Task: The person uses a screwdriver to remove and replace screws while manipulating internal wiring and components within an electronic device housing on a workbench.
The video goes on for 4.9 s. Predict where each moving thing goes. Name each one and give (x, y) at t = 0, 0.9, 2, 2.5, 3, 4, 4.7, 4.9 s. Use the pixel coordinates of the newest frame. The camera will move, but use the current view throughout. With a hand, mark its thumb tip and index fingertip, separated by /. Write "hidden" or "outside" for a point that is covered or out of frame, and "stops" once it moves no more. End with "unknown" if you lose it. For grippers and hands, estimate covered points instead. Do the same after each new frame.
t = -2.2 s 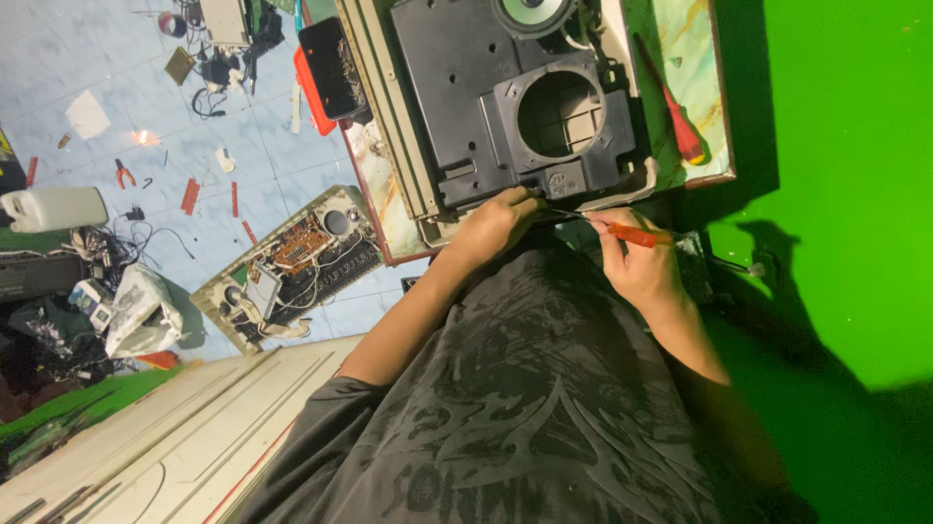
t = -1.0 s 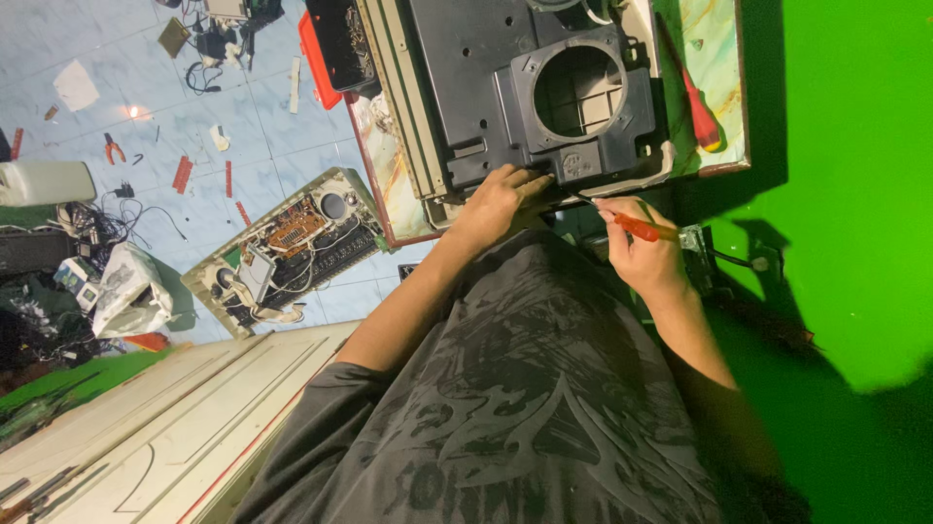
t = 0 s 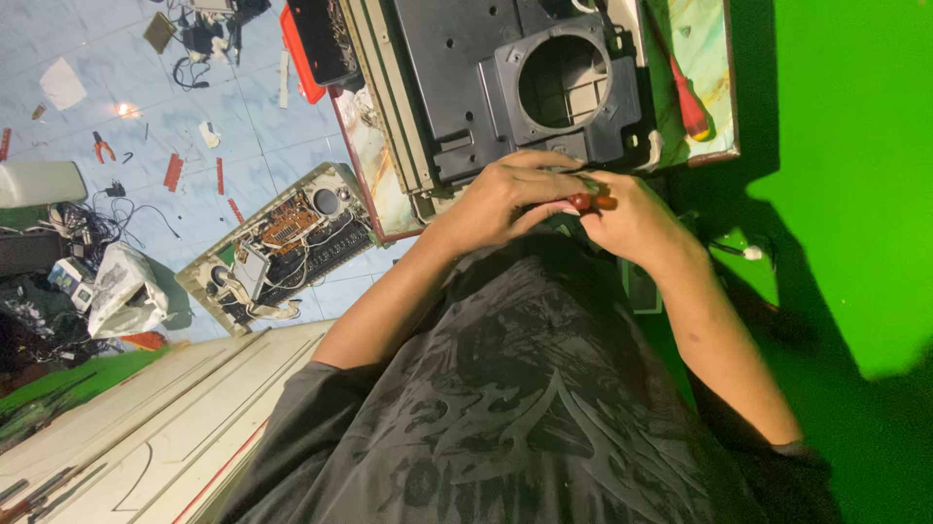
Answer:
orange-handled screwdriver: (586, 202) (579, 201) (582, 206) (569, 200) (569, 203) (562, 201) (582, 190) (580, 197)

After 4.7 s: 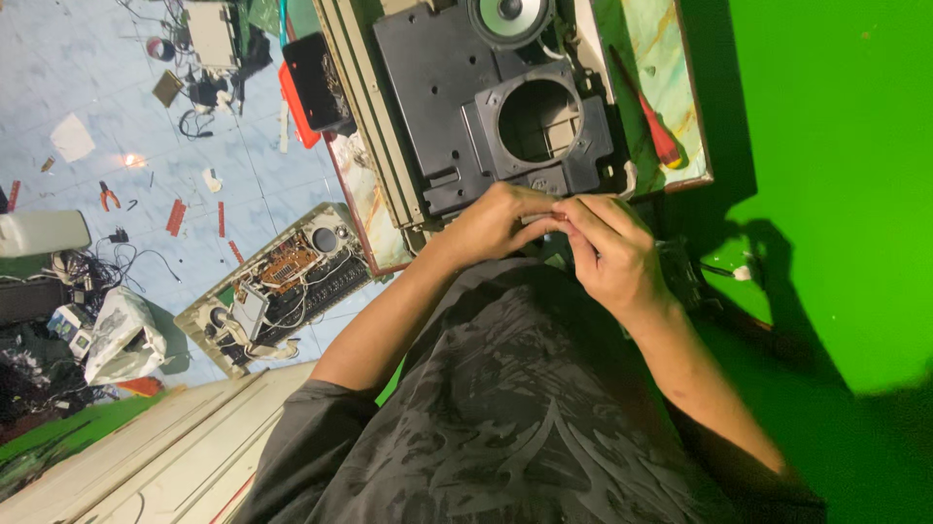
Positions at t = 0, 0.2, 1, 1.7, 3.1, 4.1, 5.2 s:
orange-handled screwdriver: (560, 217) (558, 224) (564, 225) (568, 220) (541, 221) (561, 207) (566, 217)
left hand: (560, 235)/(569, 220) (557, 235)/(567, 214) (539, 238)/(564, 220) (545, 233)/(561, 218) (544, 233)/(549, 222) (556, 224)/(560, 215) (561, 226)/(562, 214)
right hand: (569, 224)/(563, 207) (565, 224)/(561, 207) (572, 230)/(562, 207) (559, 226)/(572, 197) (543, 222)/(539, 183) (553, 205)/(566, 191) (569, 227)/(564, 181)

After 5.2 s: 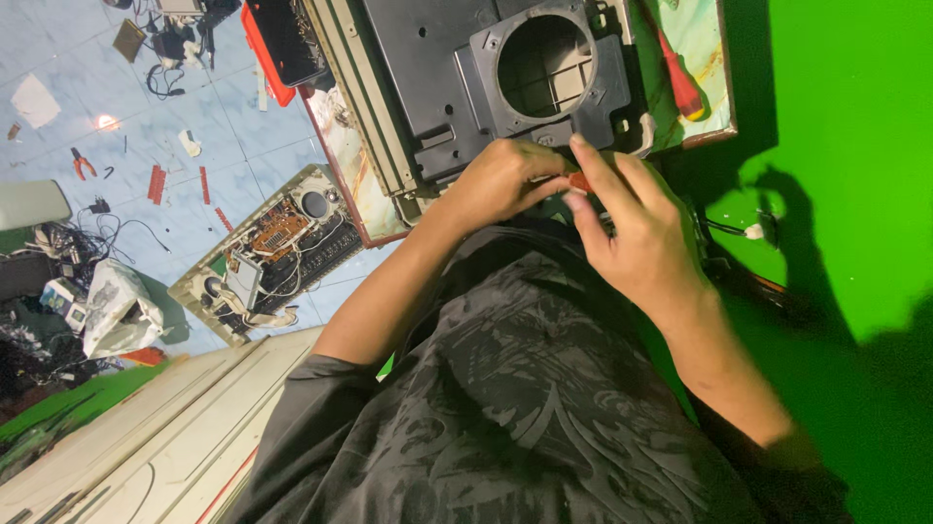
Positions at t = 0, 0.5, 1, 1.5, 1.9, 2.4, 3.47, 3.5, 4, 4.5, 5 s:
orange-handled screwdriver: (576, 180) (588, 182) (589, 191) (584, 188) (595, 184) (590, 186) (597, 193) (595, 189) (585, 182) (581, 188) (576, 192)
right hand: (581, 193)/(577, 140) (589, 190)/(596, 143) (589, 192)/(606, 166) (587, 197)/(599, 158) (603, 189)/(603, 151) (596, 190)/(608, 154) (593, 196)/(613, 166) (590, 195)/(613, 164) (600, 191)/(597, 162) (589, 188)/(589, 159) (575, 198)/(582, 173)

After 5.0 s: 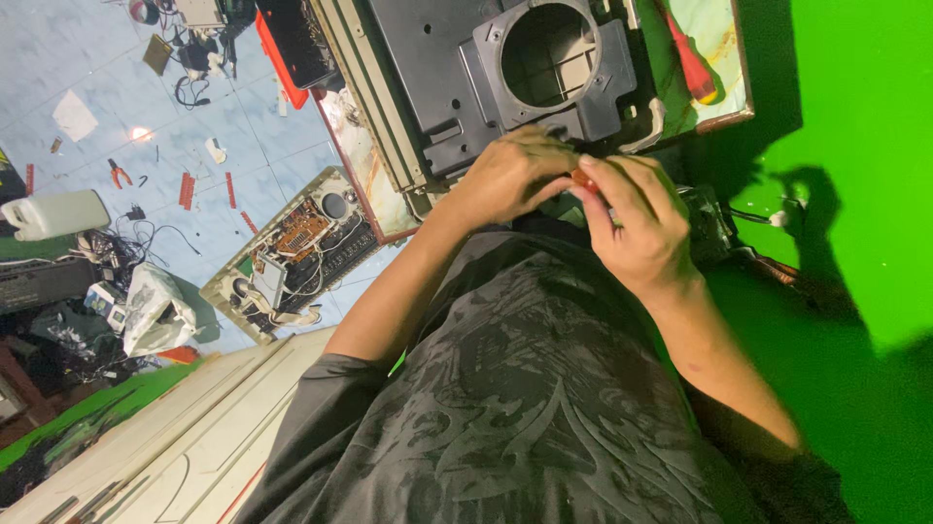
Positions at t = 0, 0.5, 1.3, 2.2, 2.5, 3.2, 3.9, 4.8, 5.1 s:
orange-handled screwdriver: (583, 179) (602, 180) (597, 177) (590, 171) (594, 168) (621, 168) (648, 157) (668, 182) (663, 177)
left hand: (570, 185)/(574, 165) (575, 182)/(575, 169) (554, 187)/(561, 168) (566, 177)/(559, 160) (570, 184)/(568, 161) (579, 175)/(581, 161) (541, 176)/(550, 167) (536, 172)/(536, 164) (536, 173)/(542, 168)
right hand: (581, 185)/(586, 158) (583, 173)/(608, 150) (570, 199)/(571, 162) (591, 179)/(595, 136) (587, 175)/(582, 131) (601, 160)/(614, 150) (633, 144)/(644, 141) (652, 164)/(664, 163) (650, 161)/(661, 161)

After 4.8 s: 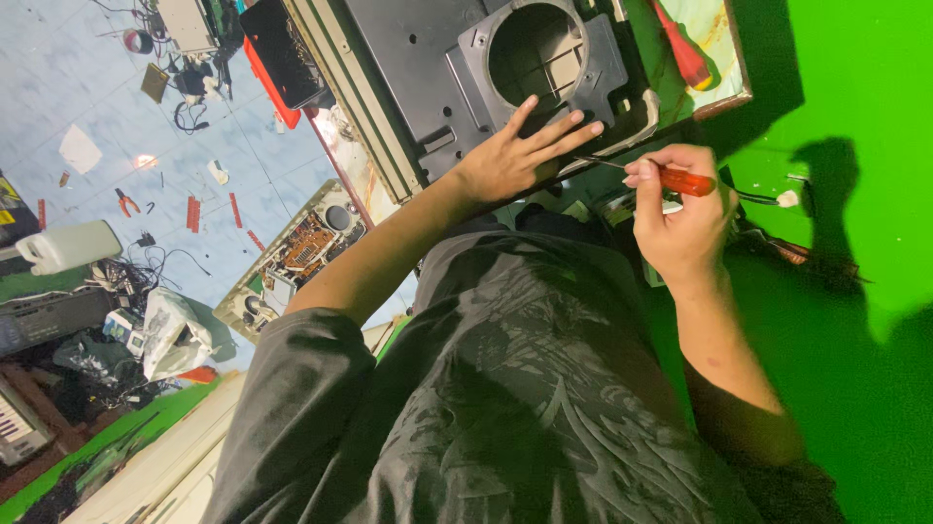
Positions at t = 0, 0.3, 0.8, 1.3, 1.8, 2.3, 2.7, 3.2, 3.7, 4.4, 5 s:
orange-handled screwdriver: (662, 176) (657, 172) (687, 172) (478, 200) (271, 127) (280, 80) (301, 135) (457, 182) (666, 172) (662, 167) (661, 163)
left hand: (530, 174)/(530, 165) (530, 174)/(536, 169) (530, 149)/(521, 139) (417, 188)/(419, 195) (230, 139)/(236, 128) (214, 117)/(230, 118) (265, 169)/(274, 147) (453, 188)/(466, 162) (592, 176)/(627, 145) (558, 154)/(581, 122) (550, 148)/(574, 120)
right hand: (645, 159)/(656, 158) (642, 157)/(653, 156) (656, 157)/(647, 160) (434, 196)/(436, 185) (239, 125)/(247, 118) (255, 75)/(266, 77) (282, 115)/(284, 125) (433, 169)/(438, 154) (650, 179)/(663, 156) (651, 170)/(657, 150) (654, 167)/(657, 149)

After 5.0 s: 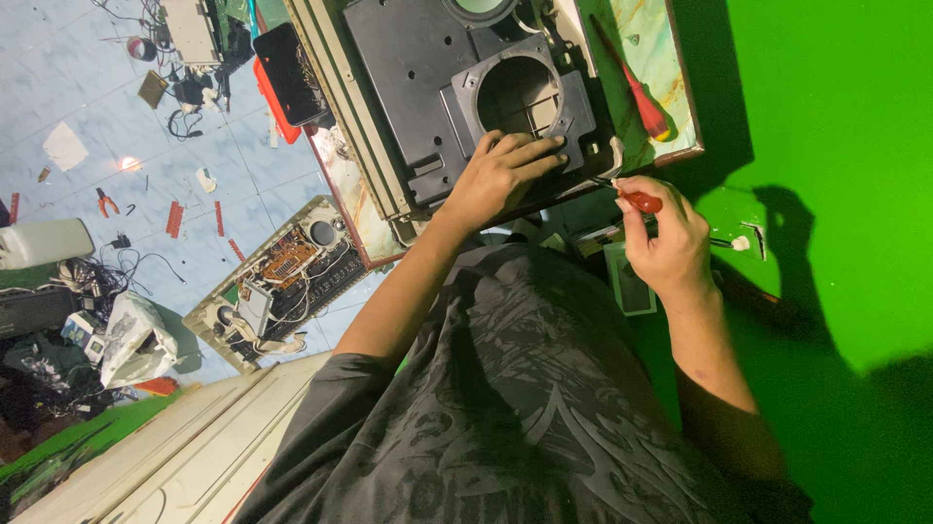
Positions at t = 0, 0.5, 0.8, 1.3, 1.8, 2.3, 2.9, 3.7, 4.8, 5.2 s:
orange-handled screwdriver: (631, 198) (631, 197) (621, 201) (619, 191) (633, 181) (623, 190) (616, 178) (616, 184) (640, 176) (643, 173)
left hand: (537, 179)/(559, 157) (535, 180)/(557, 159) (538, 183)/(563, 156) (607, 205)/(629, 179) (616, 201)/(629, 167) (607, 203)/(627, 178) (607, 194)/(607, 172) (612, 203)/(621, 186) (632, 192)/(642, 168) (623, 190)/(630, 164)
right hand: (626, 201)/(628, 186) (624, 198)/(628, 181) (615, 207)/(612, 184) (613, 201)/(626, 181) (616, 182)/(638, 178) (607, 188)/(625, 187) (609, 180)/(620, 154) (625, 191)/(625, 164) (640, 167)/(656, 176) (631, 175)/(650, 163)

